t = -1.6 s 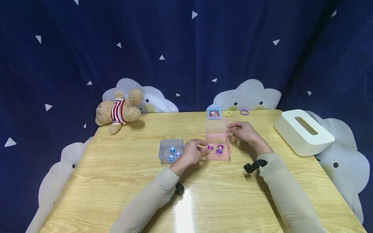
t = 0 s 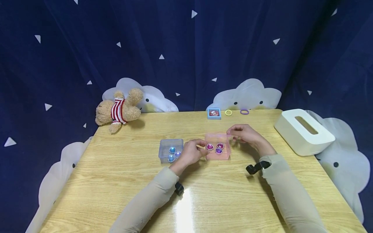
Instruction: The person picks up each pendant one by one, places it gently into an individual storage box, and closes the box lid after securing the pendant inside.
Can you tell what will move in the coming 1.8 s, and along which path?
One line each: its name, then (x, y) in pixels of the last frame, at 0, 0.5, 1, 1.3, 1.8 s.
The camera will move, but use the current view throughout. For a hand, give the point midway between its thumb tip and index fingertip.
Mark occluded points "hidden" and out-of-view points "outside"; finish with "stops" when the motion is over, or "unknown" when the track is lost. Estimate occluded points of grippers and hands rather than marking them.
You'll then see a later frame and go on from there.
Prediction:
translucent pink box lid: (217, 135) (218, 140) (218, 142) stops

